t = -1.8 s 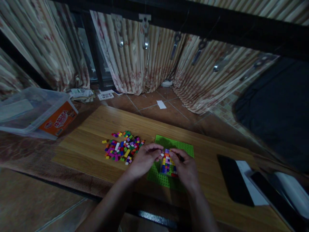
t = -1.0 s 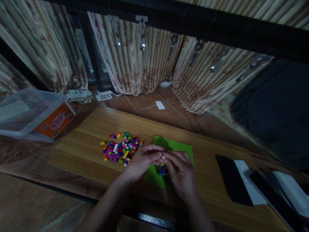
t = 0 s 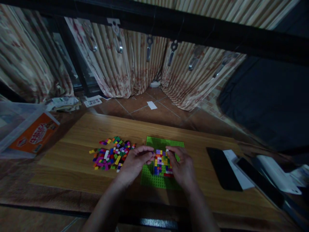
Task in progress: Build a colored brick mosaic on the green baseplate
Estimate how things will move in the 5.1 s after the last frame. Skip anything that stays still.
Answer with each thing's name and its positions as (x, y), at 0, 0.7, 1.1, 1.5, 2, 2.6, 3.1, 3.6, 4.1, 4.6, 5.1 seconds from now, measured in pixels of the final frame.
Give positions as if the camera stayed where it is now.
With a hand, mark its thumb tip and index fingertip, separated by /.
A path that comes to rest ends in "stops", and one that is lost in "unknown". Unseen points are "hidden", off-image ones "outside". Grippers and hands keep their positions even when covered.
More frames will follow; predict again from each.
small red brick: hidden hidden hidden hidden hidden hidden hidden hidden hidden (157, 155) (167, 152)
left hand: (156, 154)/(155, 150) (156, 154)/(156, 151) (157, 154)/(155, 150) (158, 154)/(155, 152) (161, 158)/(156, 157) (157, 151)/(155, 155) (158, 152)/(156, 155) (158, 152)/(158, 155) (157, 152)/(156, 149) (158, 152)/(158, 147) (153, 148)/(153, 147)
right hand: (169, 152)/(165, 149) (162, 152)/(160, 150) (162, 152)/(160, 150) (165, 151)/(164, 144) (158, 159)/(155, 157) (170, 152)/(166, 150) (166, 152)/(164, 152) (165, 152)/(162, 151) (172, 150)/(169, 146) (160, 156)/(155, 152) (170, 153)/(166, 151)

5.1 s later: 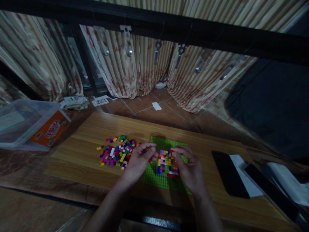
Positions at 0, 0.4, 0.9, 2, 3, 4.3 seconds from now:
small red brick: (171, 152) (166, 154) (167, 153) (165, 151) hidden hidden
left hand: (157, 147)/(157, 147) (157, 153)/(158, 151) (158, 155)/(160, 153) (160, 154)/(161, 153) (142, 143)/(144, 140) (160, 153)/(160, 149)
right hand: (174, 154)/(170, 152) (170, 156)/(166, 155) (168, 155)/(168, 152) (167, 151)/(164, 151) (176, 153)/(172, 150) (179, 157)/(178, 152)

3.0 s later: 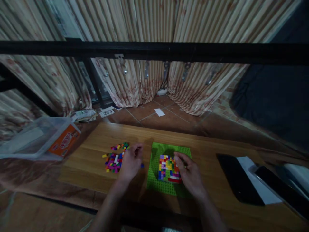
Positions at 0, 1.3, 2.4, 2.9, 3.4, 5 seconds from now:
left hand: (143, 149)/(145, 146) (159, 157)/(160, 154) (159, 155)/(160, 153) (160, 157)/(162, 156) (161, 157)/(163, 156) (147, 152)/(151, 150)
right hand: (175, 157)/(173, 154) (177, 160)/(176, 155) (176, 161)/(175, 157) (173, 161)/(171, 157) (170, 163)/(170, 158) (170, 157)/(170, 156)

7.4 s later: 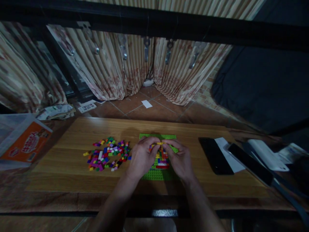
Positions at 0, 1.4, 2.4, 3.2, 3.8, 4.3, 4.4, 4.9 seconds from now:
small blue brick: (129, 158) (129, 158) (130, 159) (154, 152) (157, 151) (160, 149) (162, 149) (157, 149)
left hand: (157, 145)/(159, 143) (160, 144)/(160, 143) (127, 160)/(131, 161) (154, 155)/(156, 151) (155, 153)/(159, 147) (151, 150)/(153, 143) (148, 148)/(150, 141) (148, 149)/(149, 143)
right hand: (164, 145)/(161, 142) (161, 146)/(159, 146) (170, 143)/(168, 144) (156, 155)/(155, 151) (158, 154)/(157, 149) (162, 152)/(159, 148) (163, 151)/(161, 147) (159, 151)/(159, 147)

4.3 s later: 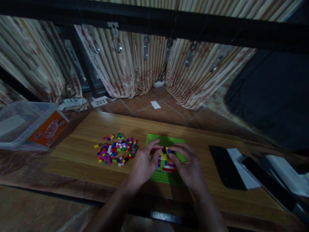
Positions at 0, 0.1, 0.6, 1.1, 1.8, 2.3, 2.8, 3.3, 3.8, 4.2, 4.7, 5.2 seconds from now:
small red-orange brick: hidden hidden hidden hidden hidden hidden (136, 150) (153, 158) (179, 156) (171, 153) (161, 151) (162, 151)
left hand: (160, 150)/(163, 144) (157, 148)/(159, 141) (156, 149)/(157, 143) (157, 150)/(158, 146) (134, 143)/(138, 142) (128, 159)/(131, 158) (137, 153)/(138, 154) (156, 161)/(155, 162) (156, 153)/(154, 156) stops
right hand: (171, 154)/(168, 150) (171, 153)/(170, 149) (167, 153)/(167, 149) (165, 154)/(168, 143) (176, 148)/(177, 143) (175, 148)/(175, 145) (176, 146)/(175, 144) (155, 162)/(149, 156) (178, 155)/(176, 154) (172, 155)/(168, 151) (163, 151)/(162, 148) (163, 152)/(162, 150)

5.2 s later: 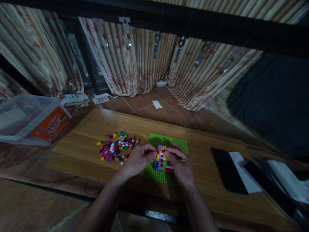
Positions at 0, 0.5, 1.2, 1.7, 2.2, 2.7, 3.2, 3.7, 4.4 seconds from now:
small yellow brick: hidden hidden hidden hidden hidden hidden (163, 151) (176, 149) (172, 150)
left hand: (158, 154)/(157, 156) (157, 154)/(157, 157) (157, 154)/(157, 157) (158, 155)/(158, 158) (158, 154)/(158, 158) (159, 149)/(158, 147) (163, 150)/(164, 143) (157, 145)/(156, 143) (156, 149)/(158, 146)
right hand: (166, 152)/(165, 150) (167, 153)/(163, 151) (170, 149)/(168, 146) (167, 150)/(166, 146) (167, 149)/(165, 145) (174, 148)/(170, 142) (165, 154)/(161, 149) (177, 152)/(174, 150) (174, 152)/(172, 150)

